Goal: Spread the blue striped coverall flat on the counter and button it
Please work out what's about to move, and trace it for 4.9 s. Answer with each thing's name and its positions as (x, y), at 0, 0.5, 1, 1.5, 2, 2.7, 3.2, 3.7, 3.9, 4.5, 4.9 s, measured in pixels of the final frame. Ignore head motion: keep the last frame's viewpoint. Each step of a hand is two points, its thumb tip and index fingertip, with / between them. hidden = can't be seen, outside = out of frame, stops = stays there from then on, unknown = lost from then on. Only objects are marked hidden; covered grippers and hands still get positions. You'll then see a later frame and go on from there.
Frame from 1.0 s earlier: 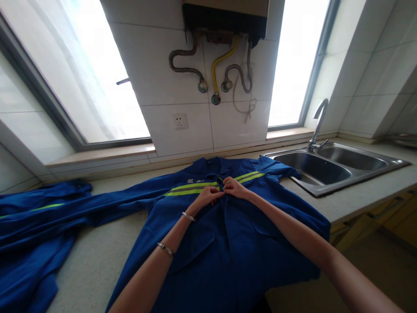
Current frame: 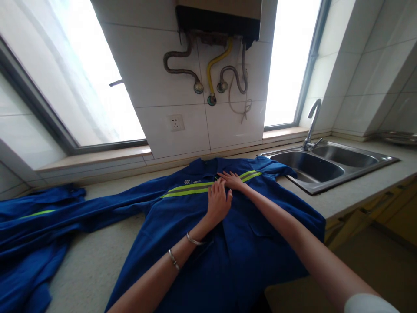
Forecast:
blue striped coverall jacket: (222, 224) (220, 222) (220, 220) (217, 215) (215, 209) (215, 212) (218, 215) (222, 215) stops
left hand: (229, 192)/(225, 183) (220, 201)/(218, 195) (202, 193)/(199, 184) (200, 186)/(198, 178) unknown

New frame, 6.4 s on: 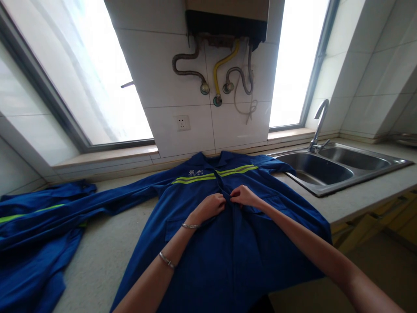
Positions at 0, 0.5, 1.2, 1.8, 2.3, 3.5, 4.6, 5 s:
left hand: (223, 205)/(226, 206) (225, 201)/(226, 202) (225, 201)/(226, 203) (226, 198)/(228, 199) (226, 198)/(227, 200) (224, 202)/(221, 197) (226, 200)/(220, 194) (227, 199)/(220, 192)

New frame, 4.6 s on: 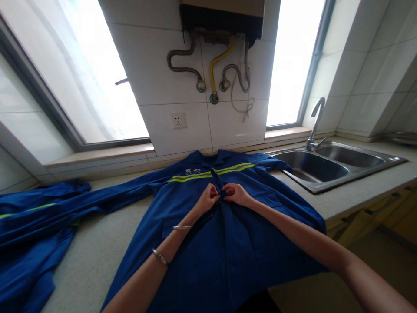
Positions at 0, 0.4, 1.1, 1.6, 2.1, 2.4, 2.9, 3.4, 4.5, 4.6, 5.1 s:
left hand: (221, 197)/(216, 192) (222, 196)/(216, 190) (191, 182)/(190, 178) (212, 214)/(211, 224) (233, 222)/(232, 228) (232, 202)/(234, 208) (228, 246)/(235, 243) (236, 230)/(219, 234) (220, 219)/(216, 218) (218, 235)/(215, 237) (207, 200)/(203, 185)
right hand: (224, 200)/(222, 191) (224, 199)/(224, 190) (225, 206)/(220, 202) (232, 221)/(228, 221) (251, 220)/(244, 223) (258, 197)/(253, 202) (246, 222)/(254, 221) (245, 218)/(253, 214) (234, 197)/(236, 198) (238, 206)/(236, 207) (223, 200)/(223, 185)

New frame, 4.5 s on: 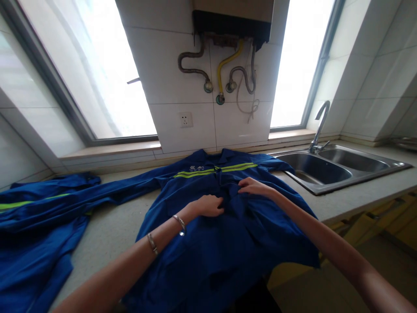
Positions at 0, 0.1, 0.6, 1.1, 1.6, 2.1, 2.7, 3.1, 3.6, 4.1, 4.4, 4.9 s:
blue striped coverall jacket: (227, 211) (227, 211) (225, 210) (223, 201) (221, 197) (222, 199) (225, 199) stops
left hand: (224, 214)/(220, 213) (223, 227)/(220, 230) (212, 196)/(208, 182) (211, 189)/(207, 177) (210, 184)/(206, 174) (212, 181)/(209, 178) (229, 202)/(229, 198) (233, 207)/(233, 206) (222, 189)/(220, 190) (227, 196)/(226, 198) (227, 194)/(225, 197) (230, 207)/(231, 208)
right hand: (238, 194)/(239, 195) (241, 202)/(240, 202) (227, 196)/(227, 183) (224, 188)/(224, 178) (224, 180)/(224, 173) (226, 192)/(219, 185) (249, 195)/(233, 186) (244, 193)/(238, 190) (232, 189)/(228, 184) (233, 191)/(231, 187) (235, 195)/(234, 194) (236, 193)/(236, 193)

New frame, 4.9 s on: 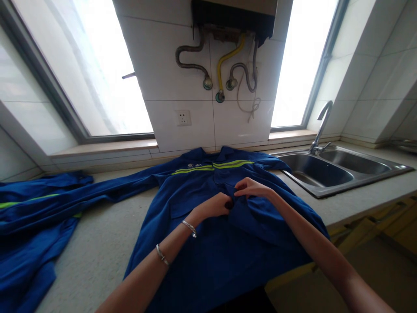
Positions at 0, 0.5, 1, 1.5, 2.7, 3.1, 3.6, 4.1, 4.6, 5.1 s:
left hand: (229, 211)/(230, 212) (226, 197)/(228, 199) (228, 195)/(229, 196) (227, 195)/(225, 196) (229, 195)/(229, 191) (228, 196)/(228, 191) (227, 198)/(227, 193) (227, 195)/(227, 193) (227, 195)/(227, 195) (227, 197)/(225, 197)
right hand: (236, 196)/(235, 196) (236, 189)/(237, 190) (232, 188)/(232, 189) (231, 191)/(238, 194) (231, 196)/(229, 191) stops

